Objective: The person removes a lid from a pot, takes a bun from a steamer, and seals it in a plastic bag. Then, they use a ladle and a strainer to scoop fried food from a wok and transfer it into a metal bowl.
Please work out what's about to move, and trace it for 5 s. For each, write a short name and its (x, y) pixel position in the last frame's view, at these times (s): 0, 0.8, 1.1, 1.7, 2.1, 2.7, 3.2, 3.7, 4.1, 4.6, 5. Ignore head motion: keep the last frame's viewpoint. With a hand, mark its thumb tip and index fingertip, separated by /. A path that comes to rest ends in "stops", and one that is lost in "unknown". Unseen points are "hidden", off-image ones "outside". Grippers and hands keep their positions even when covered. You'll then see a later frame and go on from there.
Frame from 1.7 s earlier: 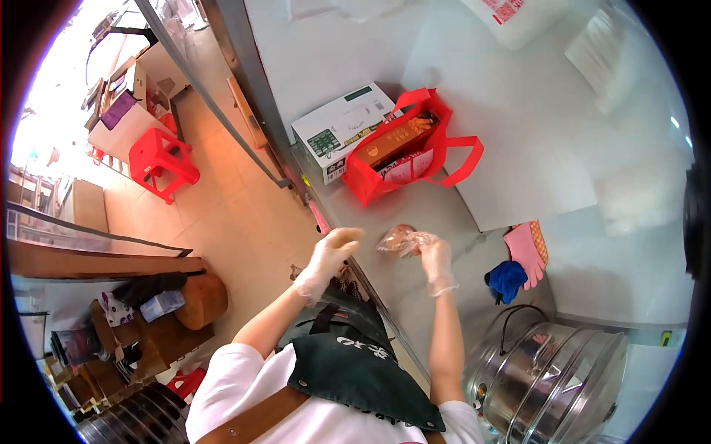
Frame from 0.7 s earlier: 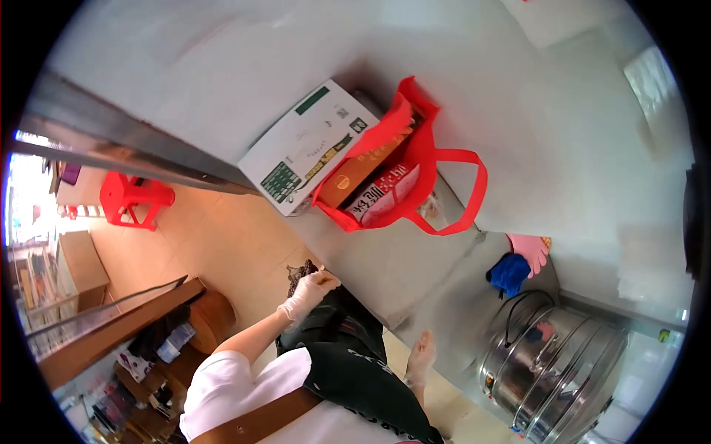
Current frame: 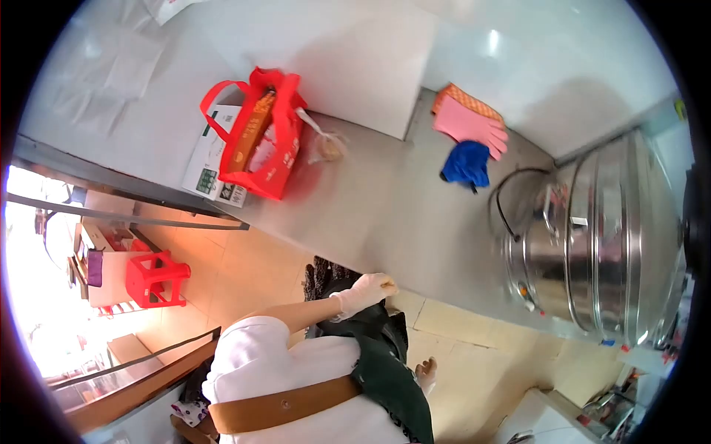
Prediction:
left hand: (396, 290)/(393, 289) (531, 368)/(528, 365) (577, 377)/(576, 376) (603, 381)/(602, 380) (622, 360)/(621, 359) (626, 384)/(626, 384) (627, 380)/(627, 379) (612, 405)/(612, 403) (607, 403)/(608, 403) (592, 433)/(592, 433) (582, 443)/(582, 443)
right hand: (420, 366)/(432, 358) (486, 408)/(489, 404) (483, 424)/(481, 422) (536, 417)/(532, 417) (568, 403)/(565, 403) (590, 397)/(585, 398) (612, 396)/(609, 397) (583, 419)/(581, 418) (578, 438)/(575, 438) outside outside

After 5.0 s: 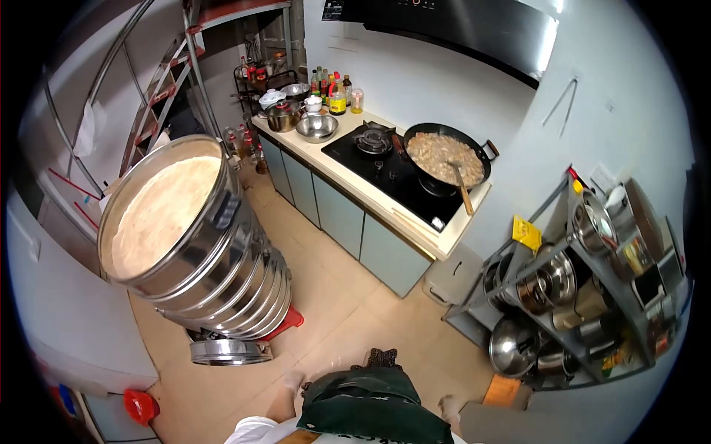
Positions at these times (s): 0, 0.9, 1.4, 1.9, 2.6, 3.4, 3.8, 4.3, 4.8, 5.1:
metal spatula with wooden handle: (461, 184) (456, 174) (452, 154) (461, 160) (470, 141) (469, 157) (458, 152) (467, 157) (456, 169) (456, 157)
left hand: (305, 373)/(305, 376) (308, 262)/(309, 265) (305, 285)/(304, 285) (321, 267)/(320, 269) (322, 271)/(322, 273) (319, 280)/(320, 282) (321, 274)/(323, 277) (317, 272)/(318, 275) (316, 277)/(317, 280) (316, 278)/(316, 280)
right hand: (442, 398)/(443, 397) (459, 200)/(466, 190) (460, 169)/(461, 160) (467, 170)/(468, 165) (478, 152)/(480, 153) (473, 157)/(472, 160) (467, 163)/(470, 162) (482, 168)/(483, 162) (461, 181)/(468, 181) (462, 169)/(469, 170)

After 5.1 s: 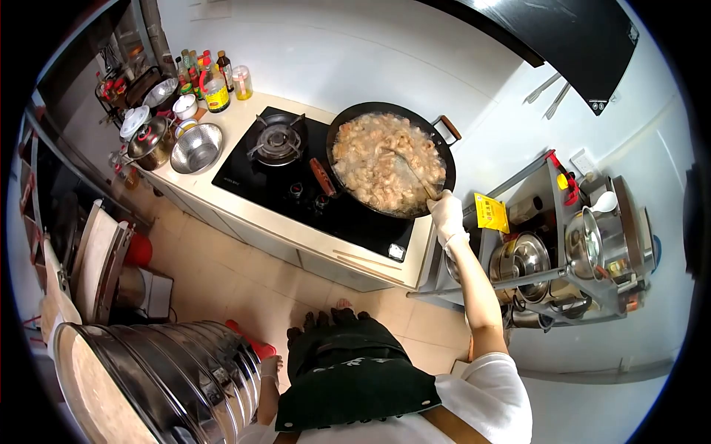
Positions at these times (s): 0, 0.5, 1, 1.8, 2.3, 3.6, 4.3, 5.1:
metal spatula with wooden handle: (416, 175) (391, 122) (375, 148) (433, 208) (390, 178) (434, 194) (428, 197) (413, 162)
left hand: (280, 356)/(281, 357) (285, 360)/(287, 360) (295, 371)/(299, 372) (279, 351)/(281, 352) (280, 363)/(282, 364) (280, 358)/(281, 359) (271, 357)/(273, 359) (308, 379)/(310, 380)
right hand: (431, 201)/(439, 199) (416, 134)/(417, 134) (406, 150)/(404, 149) (466, 239)/(474, 233) (400, 197)/(413, 199) (442, 189)/(436, 197) (448, 226)/(455, 223) (429, 177)/(435, 181)

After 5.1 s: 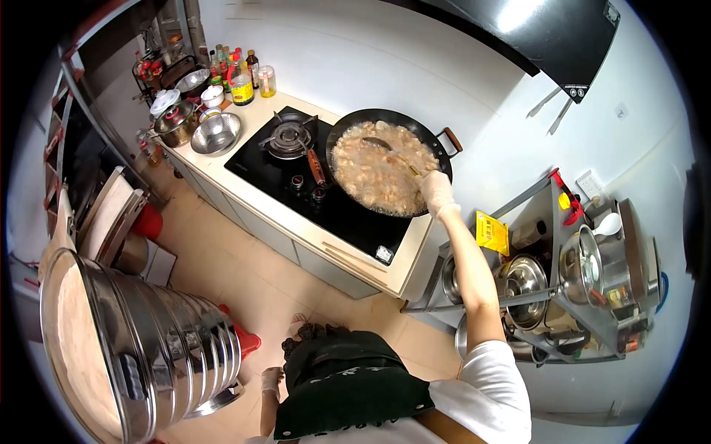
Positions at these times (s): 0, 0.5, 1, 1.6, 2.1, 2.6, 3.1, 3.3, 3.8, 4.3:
metal spatula with wooden handle: (403, 162) (444, 173) (416, 170) (448, 211) (409, 204) (400, 166) (418, 159) (438, 165) (435, 162) (398, 152)
left hand: (278, 366)/(281, 368) (302, 396)/(304, 397) (284, 388)/(287, 391) (270, 388)/(271, 389) (263, 378)/(263, 379) (274, 388)/(275, 388) (273, 387)/(276, 388) (274, 385)/(276, 387) (270, 383)/(272, 385) (278, 390)/(280, 391)
right hand: (417, 178)/(424, 183) (447, 166)/(445, 173) (431, 183)/(437, 190) (475, 232)/(483, 227) (422, 221)/(429, 225) (403, 177)/(406, 181) (433, 174)/(437, 182) (451, 181)/(453, 193) (430, 168)/(437, 172) (415, 164)/(414, 165)

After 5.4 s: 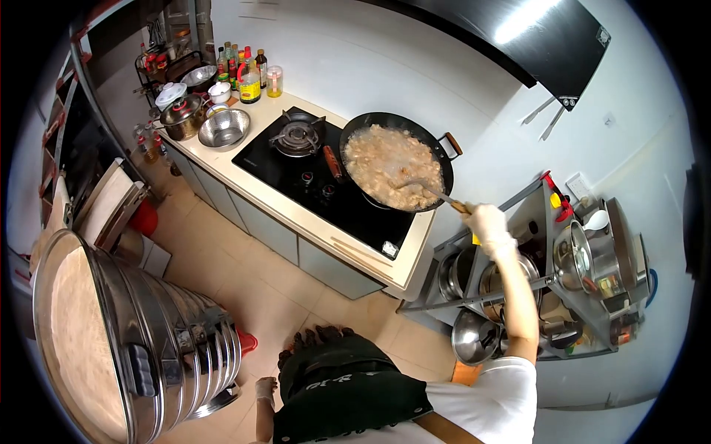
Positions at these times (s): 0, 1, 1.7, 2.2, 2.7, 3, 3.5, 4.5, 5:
metal spatula with wooden handle: (440, 195) (421, 184) (444, 191) (416, 181) (413, 202) (429, 198) (459, 208) (407, 169) (380, 163)
left hand: (273, 376)/(275, 378) (269, 375)/(271, 378) (278, 386)/(280, 388) (275, 383)/(276, 385) (272, 381)/(273, 382) (272, 382)/(274, 384) (275, 381)/(277, 382) (279, 389)/(281, 390) (277, 382)/(279, 384)
right hand: (463, 214)/(469, 211) (429, 198)/(433, 202) (450, 190)/(448, 197) (425, 194)/(425, 205) (428, 230)/(434, 228) (442, 228)/(450, 228) (480, 231)/(489, 233) (419, 188)/(427, 195) (412, 182)/(410, 177)

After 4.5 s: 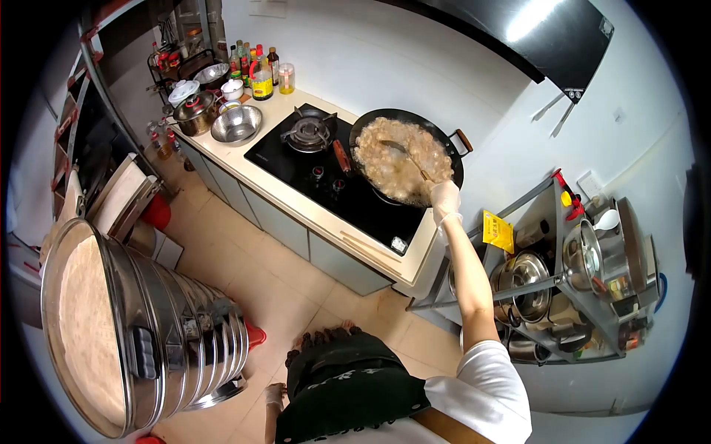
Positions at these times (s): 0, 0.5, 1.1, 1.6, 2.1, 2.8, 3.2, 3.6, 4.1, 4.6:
metal spatula with wooden handle: (417, 164) (389, 159) (442, 182) (439, 209) (442, 214) (432, 216) (432, 216) (432, 216) hidden hidden
left hand: (284, 382)/(285, 383) (282, 374)/(283, 377) (281, 377)/(284, 379) (279, 368)/(281, 370) (284, 374)/(285, 377) (288, 370)/(290, 373) (303, 413)/(306, 414) (304, 438)/(305, 436) outside outside
right hand: (427, 183)/(435, 189) (420, 177)/(418, 172) (465, 205)/(470, 199) (456, 230)/(461, 229) (455, 247)/(464, 235) (420, 356)/(425, 359) (427, 351)/(430, 346) (348, 362)/(350, 358) outside outside

